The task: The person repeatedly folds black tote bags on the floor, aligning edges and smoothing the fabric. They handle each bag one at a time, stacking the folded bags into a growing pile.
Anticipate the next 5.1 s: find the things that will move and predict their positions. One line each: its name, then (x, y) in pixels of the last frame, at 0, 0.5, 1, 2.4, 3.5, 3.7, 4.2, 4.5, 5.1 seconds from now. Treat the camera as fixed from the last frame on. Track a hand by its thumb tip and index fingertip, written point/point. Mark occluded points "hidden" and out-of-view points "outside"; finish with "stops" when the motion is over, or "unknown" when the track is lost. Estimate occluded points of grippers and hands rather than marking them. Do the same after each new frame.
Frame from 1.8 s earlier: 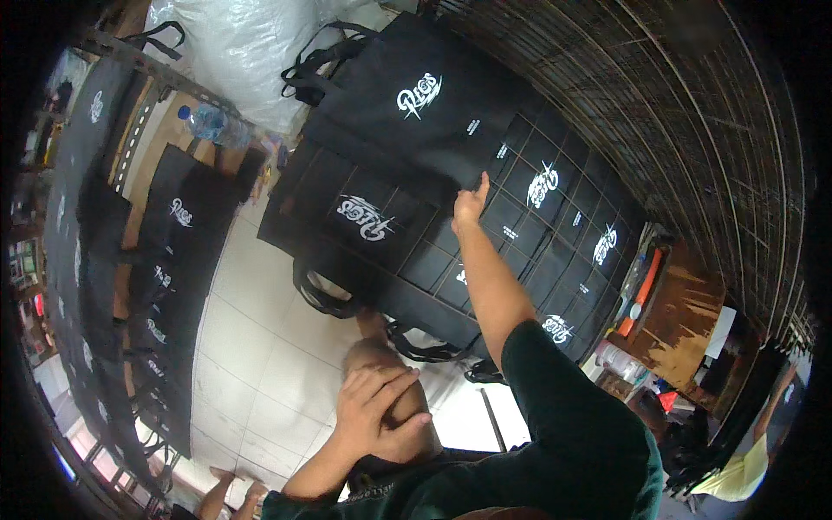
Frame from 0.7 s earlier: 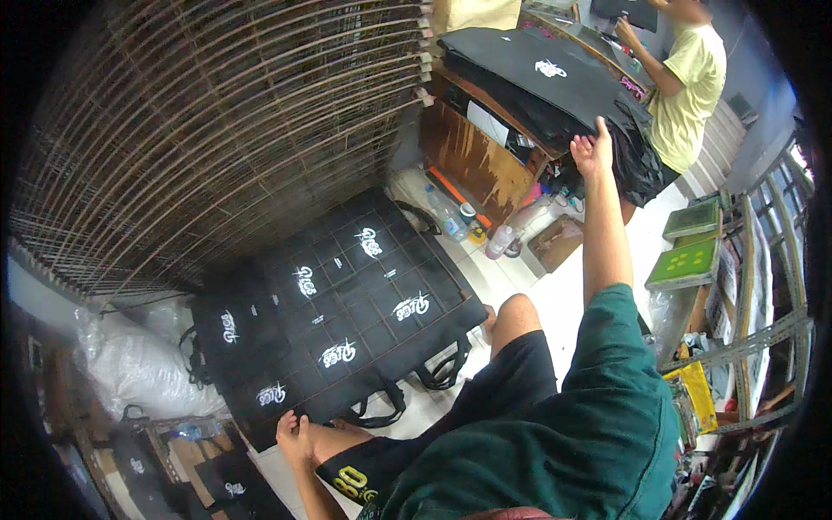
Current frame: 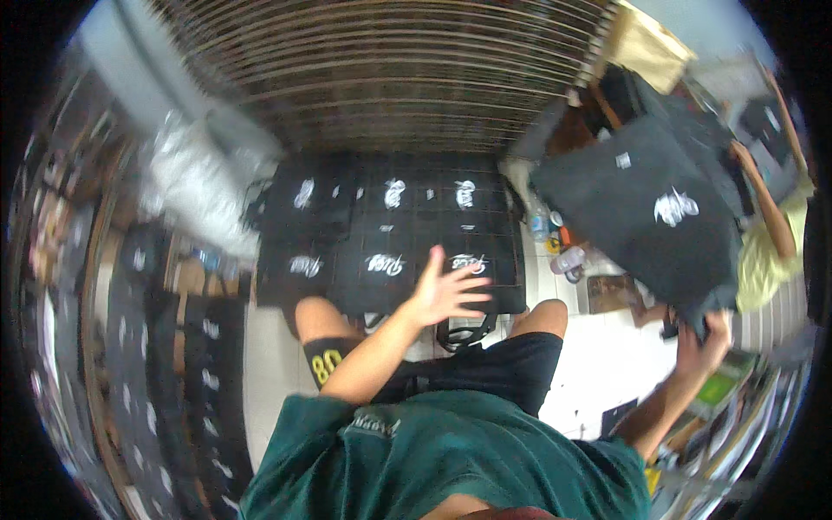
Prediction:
black tote bag with white logo: (653, 208) (549, 288) (395, 268) (367, 231) (381, 199) stops
left hand: (434, 247)/(482, 268) (426, 258)/(428, 249) (295, 288)/(289, 259) (297, 249)/(295, 236) (348, 251)/(342, 250) (347, 248)/(340, 248) (346, 248)/(338, 249) (346, 249)/(337, 251) (321, 289)/(313, 290)
right hand: (712, 310)/(714, 289) (619, 280)/(611, 253) (524, 270)/(500, 256) (505, 153)/(498, 149) (461, 163)/(460, 153) (461, 162)/(461, 152) (460, 159)/(460, 150) (462, 160)/(461, 151) (505, 241)/(513, 232)

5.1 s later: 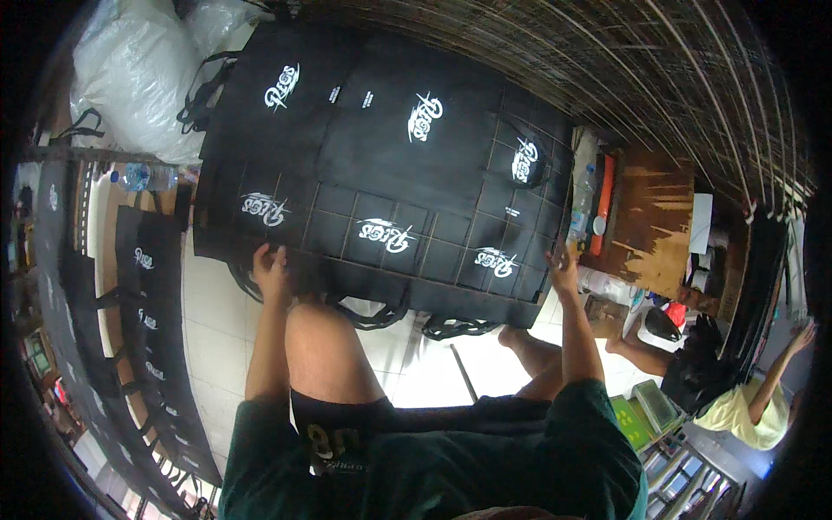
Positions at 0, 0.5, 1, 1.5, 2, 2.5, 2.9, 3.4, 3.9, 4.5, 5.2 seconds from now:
black tote bag with white logo: hidden hidden (761, 303) (755, 358) (599, 474) (587, 410) (589, 253) (512, 166) stops
left hand: (284, 249)/(272, 243) (265, 331)/(260, 316) (285, 417)/(275, 401) (512, 455)/(525, 419) (528, 511)/(556, 463) (531, 429)/(554, 389) (518, 283)/(530, 226) (443, 195)/(432, 166) (439, 194)/(435, 163) (439, 191)/(432, 162) (443, 184)/(438, 158)
right hand: (550, 253)/(562, 241) (670, 344)/(681, 329) (750, 389)/(751, 355) (730, 439)/(733, 435) (626, 499)/(645, 472) (653, 417)/(655, 401) (649, 318)/(650, 307) (546, 247)/(563, 240) stops

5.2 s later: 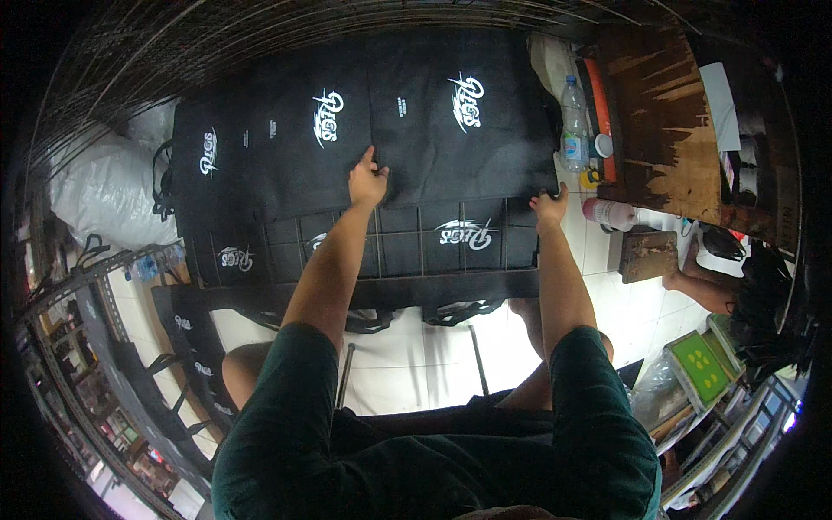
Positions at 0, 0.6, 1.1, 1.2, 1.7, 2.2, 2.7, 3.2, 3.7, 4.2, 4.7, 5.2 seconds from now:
black tote bag with white logo: hidden hidden hidden hidden hidden hidden hidden (243, 412) (146, 417) (118, 386) (198, 285) (220, 268)
left hand: (385, 172)/(371, 146) (380, 172)/(368, 148) (382, 170)/(368, 146) (382, 172)/(364, 148) (371, 254)/(354, 227) (359, 316)/(339, 286) unknown
right hand: (540, 196)/(558, 182) (537, 203)/(549, 192) (540, 201)/(551, 192) (541, 203)/(553, 194) (727, 321)/(742, 287) unknown

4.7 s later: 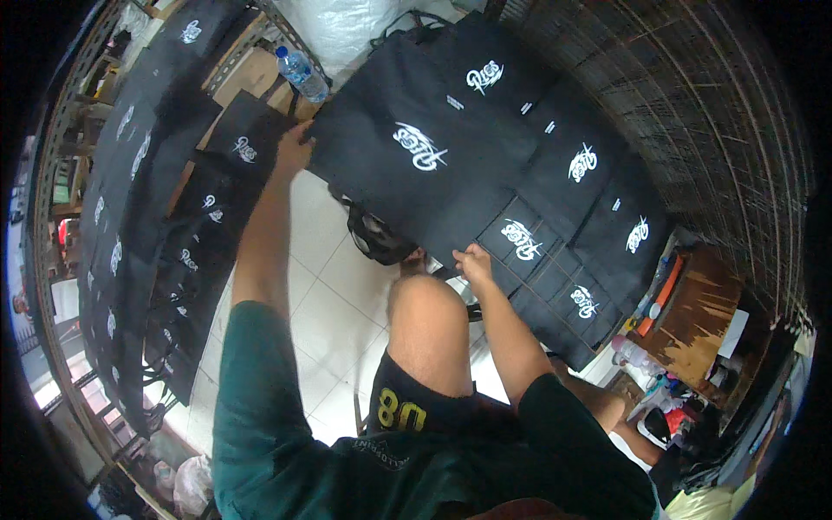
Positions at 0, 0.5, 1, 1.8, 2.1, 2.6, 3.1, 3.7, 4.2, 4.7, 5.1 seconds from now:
left hand: (309, 140)/(306, 120) (324, 151)/(321, 134) (323, 148)/(319, 133) (326, 145)/(327, 126) (326, 148)/(328, 127) (331, 151)/(326, 129) (360, 274)/(344, 258) (452, 319)/(445, 285) (497, 344)/(499, 323) (490, 347)/(492, 330) (475, 349)/(474, 332)
right hand: (451, 251)/(463, 254) (462, 254)/(462, 258) (460, 254)/(457, 260) (463, 253)/(462, 254) (462, 253)/(463, 254) (466, 256)/(466, 257) (524, 314)/(522, 313) (714, 428)/(719, 413) (719, 483)/(728, 448) (720, 449)/(732, 447) (736, 455)/(741, 450)

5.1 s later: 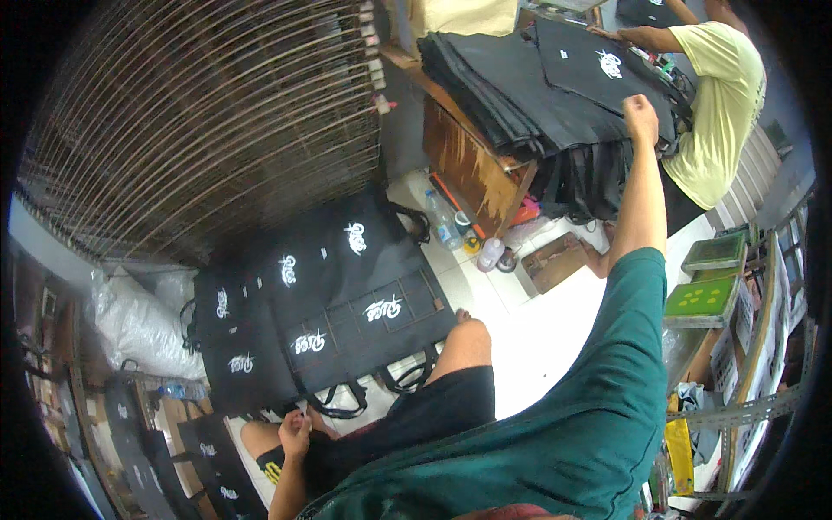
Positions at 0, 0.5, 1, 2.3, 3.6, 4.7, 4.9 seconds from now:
black tote bag with white logo: (601, 64) (606, 66) (537, 106) (296, 365) (323, 338) (318, 339) (310, 335)
left hand: (311, 417)/(305, 410) (315, 400)/(308, 393) (511, 210)/(461, 148) (236, 384)/(230, 364) (286, 389)/(280, 376) (283, 386)/(269, 376) (284, 367)/(268, 359)
right hand: (632, 106)/(631, 95) (619, 96)/(617, 90) (406, 83)/(397, 77) (368, 320)/(358, 309) (398, 346)/(403, 342) (390, 347)/(398, 341) (370, 328)/(377, 320)

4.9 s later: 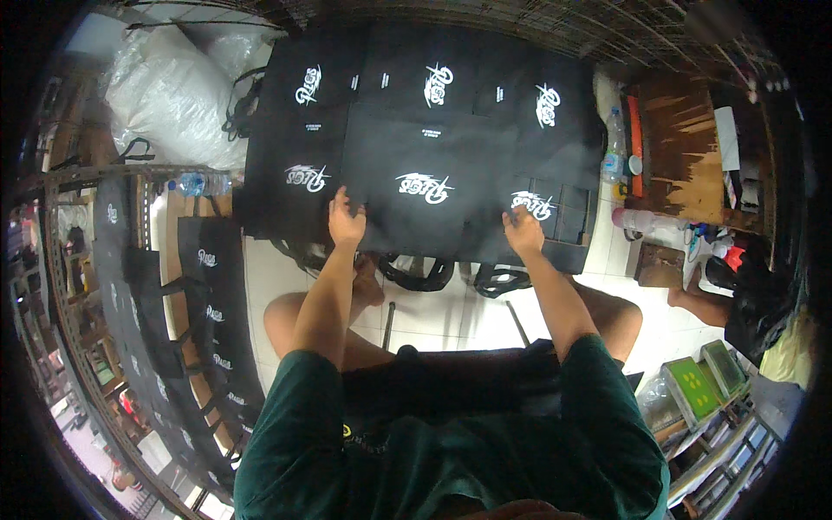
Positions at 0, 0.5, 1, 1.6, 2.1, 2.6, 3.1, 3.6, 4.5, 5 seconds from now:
black tote bag with white logo: (425, 186) (398, 184) stops
black tote bag with white logo: hidden hidden hidden hidden (751, 332) (545, 282) (579, 242) (527, 205) stops
left hand: (363, 208)/(343, 188) (465, 349)/(468, 302) (429, 298)/(420, 273) (489, 297)/(479, 272) (713, 400)/(743, 318) (455, 340)/(433, 267) (483, 273)/(475, 218) (450, 247)/(445, 218) stops
right hand: (505, 217)/(515, 211) (597, 251)/(602, 237) unknown

